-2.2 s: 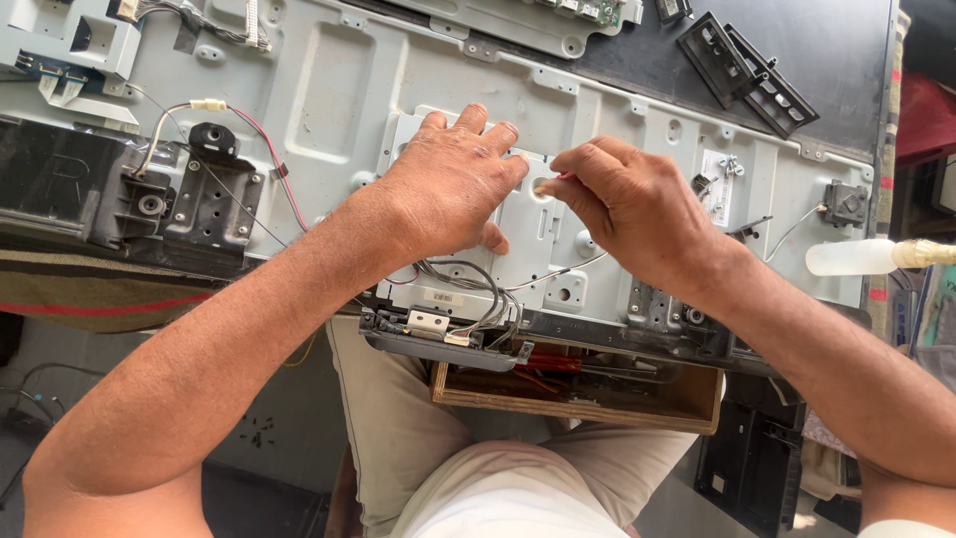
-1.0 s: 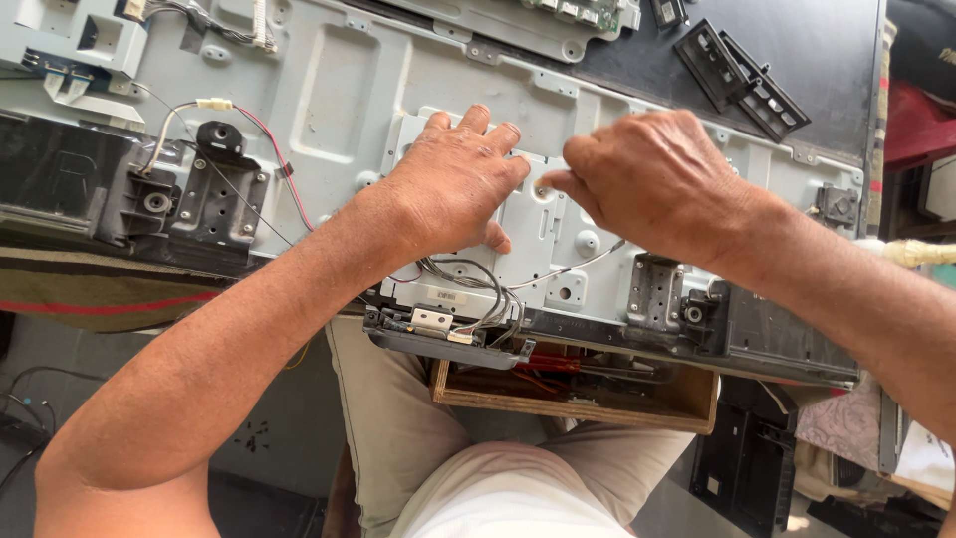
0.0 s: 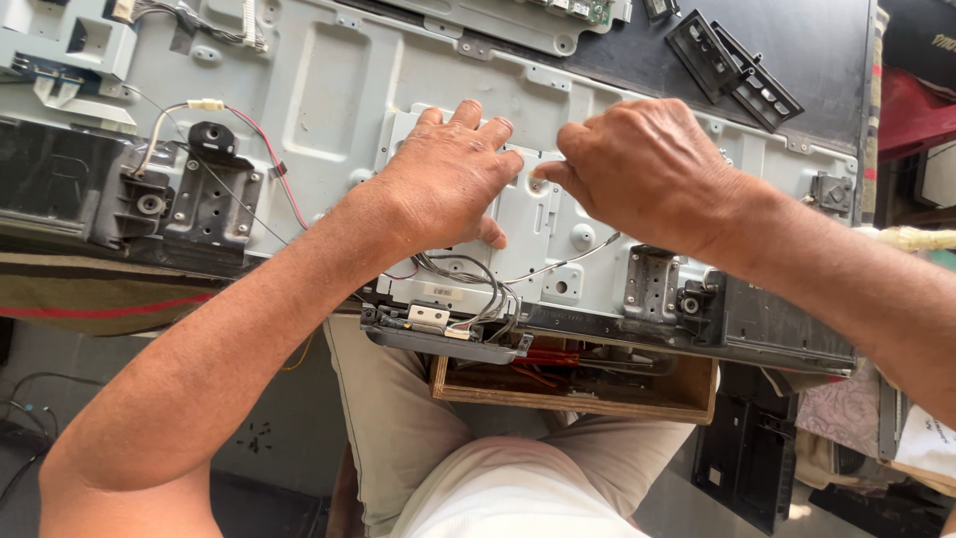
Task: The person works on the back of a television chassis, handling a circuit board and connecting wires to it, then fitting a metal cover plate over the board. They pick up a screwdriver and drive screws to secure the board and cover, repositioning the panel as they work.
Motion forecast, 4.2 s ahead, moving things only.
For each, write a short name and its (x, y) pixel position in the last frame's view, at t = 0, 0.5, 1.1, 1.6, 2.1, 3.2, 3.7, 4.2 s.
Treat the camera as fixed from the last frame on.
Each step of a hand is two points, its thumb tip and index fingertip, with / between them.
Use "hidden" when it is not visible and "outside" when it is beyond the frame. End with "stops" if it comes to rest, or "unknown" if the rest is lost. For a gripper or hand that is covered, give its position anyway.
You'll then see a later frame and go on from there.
red-handled screwdriver: (558, 174) (558, 172) (560, 172) (561, 172) hidden (555, 169) (764, 31) (766, 121)
left hand: (495, 250)/(503, 170) (493, 250)/(498, 179) (495, 249)/(513, 166) (493, 249)/(503, 174) (494, 250)/(502, 172) (491, 250)/(498, 168) (493, 247)/(506, 161) (418, 224)/(409, 162)
right hand: (551, 183)/(599, 175) (542, 172)/(580, 162) (550, 177)/(599, 170) (550, 174)/(588, 172) (543, 168)/(592, 164) (542, 176)/(574, 161) (720, 45)/(715, 50) (744, 128)/(743, 125)

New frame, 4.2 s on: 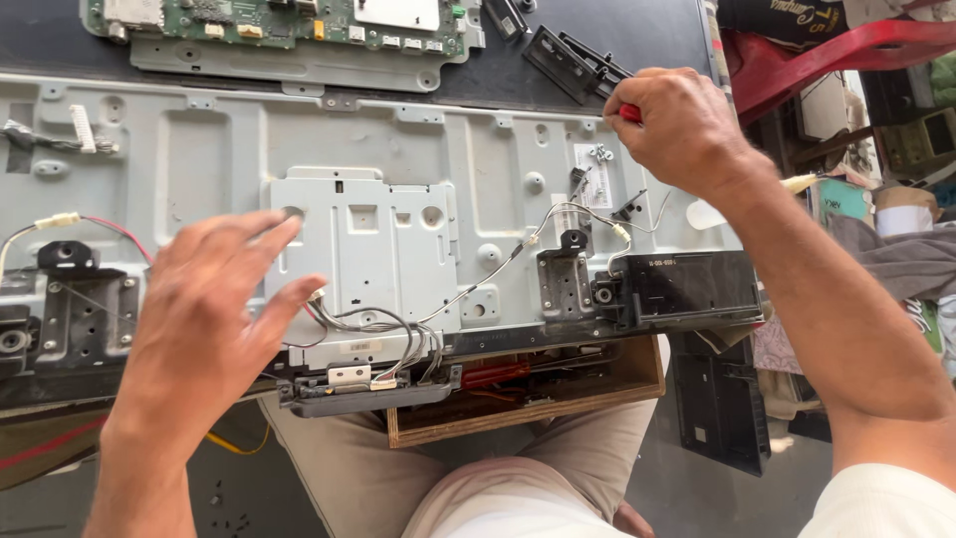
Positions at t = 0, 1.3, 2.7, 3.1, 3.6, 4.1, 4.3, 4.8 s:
red-handled screwdriver: (629, 112) (507, 133) (332, 217) (344, 204) (349, 235) (353, 246) (354, 245) (382, 153)
left hand: (318, 287)/(293, 228) (350, 318)/(311, 270) (326, 339)/(307, 278) (331, 348)/(306, 280) (333, 349)/(304, 279) (335, 349)/(305, 284) (335, 349)/(306, 283) (336, 348)/(304, 271)
right hand: (612, 122)/(612, 119) (486, 149)/(489, 147) (316, 222)/(309, 214) (333, 212)/(305, 209) (346, 225)/(307, 218) (356, 242)/(307, 220) (364, 238)/(314, 221) (337, 140)/(346, 143)

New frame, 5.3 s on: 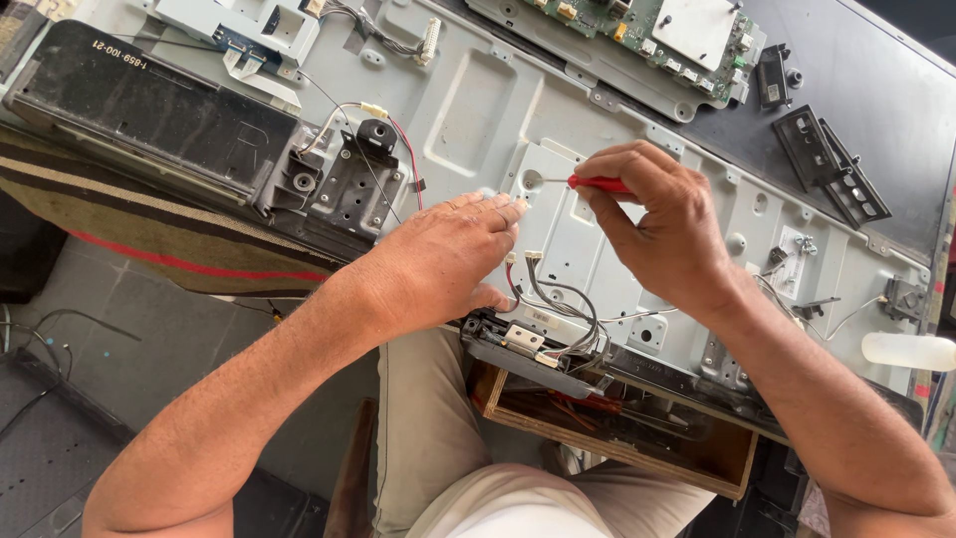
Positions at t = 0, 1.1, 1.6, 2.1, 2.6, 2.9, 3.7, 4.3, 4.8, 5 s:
red-handled screwdriver: (595, 184) (583, 186) (579, 181) hidden hidden hidden hidden (553, 168) (541, 167) (557, 167)
left hand: (502, 308)/(502, 239) (505, 308)/(505, 238) (505, 309)/(503, 238) (503, 308)/(502, 241) (504, 308)/(502, 242) (503, 308)/(503, 239) (503, 307)/(504, 237) (500, 303)/(509, 229) (481, 301)/(510, 225) (474, 288)/(510, 222)
right hand: (585, 189)/(581, 179) (575, 191)/(569, 180) (565, 185)/(562, 178) (556, 183)/(554, 176) (559, 185)/(555, 177) (560, 184)/(554, 175) (529, 178)/(568, 177) (539, 166)/(570, 156) (552, 170)/(594, 170) (545, 168)/(571, 152)

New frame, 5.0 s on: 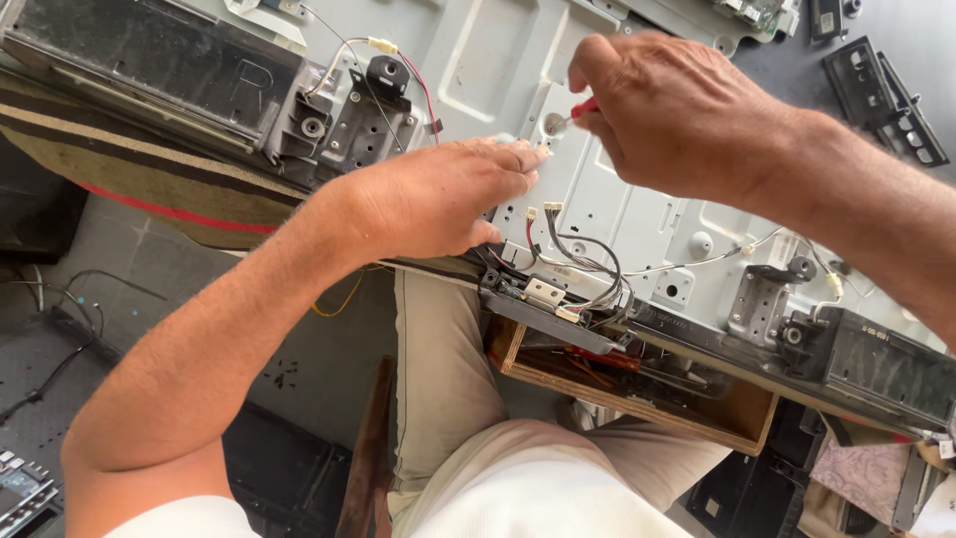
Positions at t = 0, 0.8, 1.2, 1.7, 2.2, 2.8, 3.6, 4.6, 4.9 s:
red-handled screwdriver: (583, 109) (580, 110) (583, 106) hidden hidden hidden hidden (953, 51) outside
left hand: (491, 243)/(529, 172) (518, 275)/(528, 177) (515, 279)/(527, 175) (513, 279)/(524, 178) (509, 278)/(522, 180) (509, 279)/(524, 176) (506, 274)/(518, 172) (502, 276)/(519, 177) (486, 274)/(504, 176)
right hand: (569, 109)/(599, 91) (580, 117)/(597, 106) (582, 95)/(593, 91) (562, 110)/(611, 114) (553, 115)/(594, 108) (546, 108)/(589, 102) (543, 104)/(572, 85) (886, 98)/(903, 89) (935, 224)/(950, 211)

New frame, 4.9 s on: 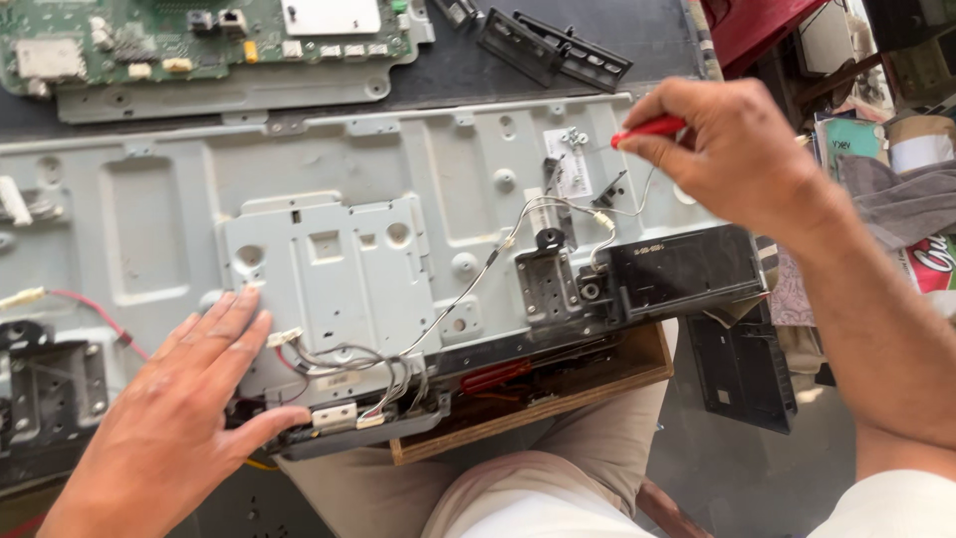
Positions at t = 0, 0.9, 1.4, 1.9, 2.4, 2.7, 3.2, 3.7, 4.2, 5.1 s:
red-handled screwdriver: (645, 131) (626, 163) (608, 158) (682, 116) (603, 305) (652, 290) (642, 165) (651, 166) (497, 242) (466, 268)
dark plastic module with wires: (353, 435) (353, 435) (353, 435) (353, 435) (353, 435) (353, 435) (353, 435) (353, 435) (367, 407) (339, 257)
small black plastic clip: (609, 191) (609, 191) (609, 191) (609, 191) (609, 191) (609, 191) (609, 191) (616, 170) (445, 292) (440, 325)
left hand: (296, 412)/(256, 315) (273, 432)/(238, 327) (276, 430)/(241, 328) (299, 415)/(259, 316) (181, 487)/(152, 475) (238, 489)/(228, 477) (343, 454)/(335, 444) (408, 457)/(381, 440) (406, 400)/(421, 349) (336, 281)/(327, 230)
right hand: (621, 143)/(627, 123) (616, 174)/(616, 159) (599, 169)/(595, 153) (645, 129)/(648, 114) (593, 325)/(589, 304) (613, 286)/(610, 277) (637, 171)/(629, 160) (638, 167)/(632, 159) (468, 271)/(453, 261) (444, 304)/(433, 300)

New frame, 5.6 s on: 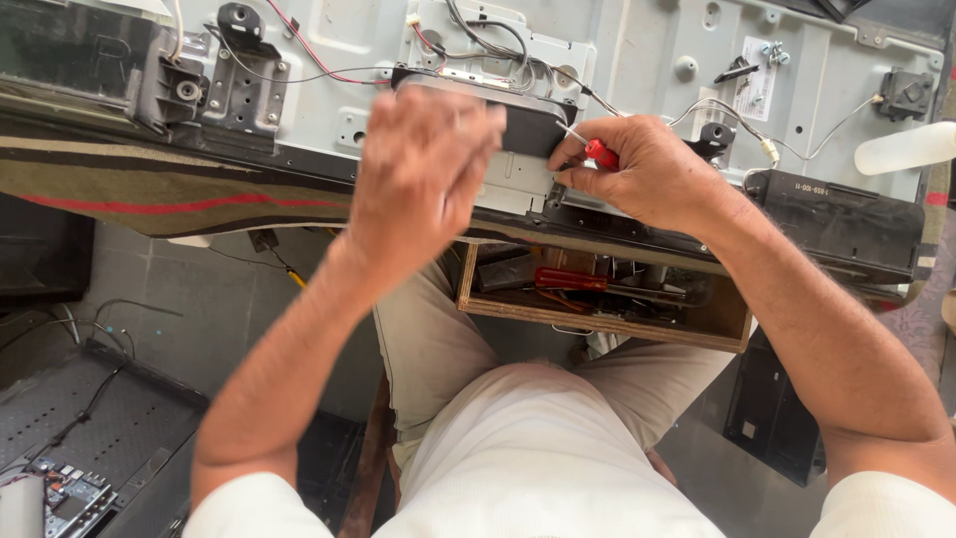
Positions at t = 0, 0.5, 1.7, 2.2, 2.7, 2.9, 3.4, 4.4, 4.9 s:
red-handled screwdriver: (596, 151) (597, 165) (556, 216) (768, 76) (670, 139) (481, 209) (432, 183) (454, 179) (453, 200)
dark plastic module with wires: (500, 117) (477, 105) stops
small black plastic clip: (736, 70) (736, 70) (736, 70) (728, 74) (621, 111) (442, 197) (379, 145) (385, 167) (394, 169)
left hand: (494, 147)/(502, 119) (551, 223)/(554, 191) (533, 223)/(540, 179) (549, 228)/(539, 184) (415, 227)/(414, 204) (393, 205)/(405, 176) (360, 127)/(386, 119) (357, 169)/(357, 143) (371, 185)/(383, 145)
right hand: (563, 182)/(556, 173) (566, 180)/(566, 159) (571, 211)/(547, 166) (752, 83)/(743, 59) (625, 126)/(613, 108) (459, 216)/(445, 186) (399, 180)/(355, 161) (419, 167)/(403, 153) (417, 175)/(403, 159)

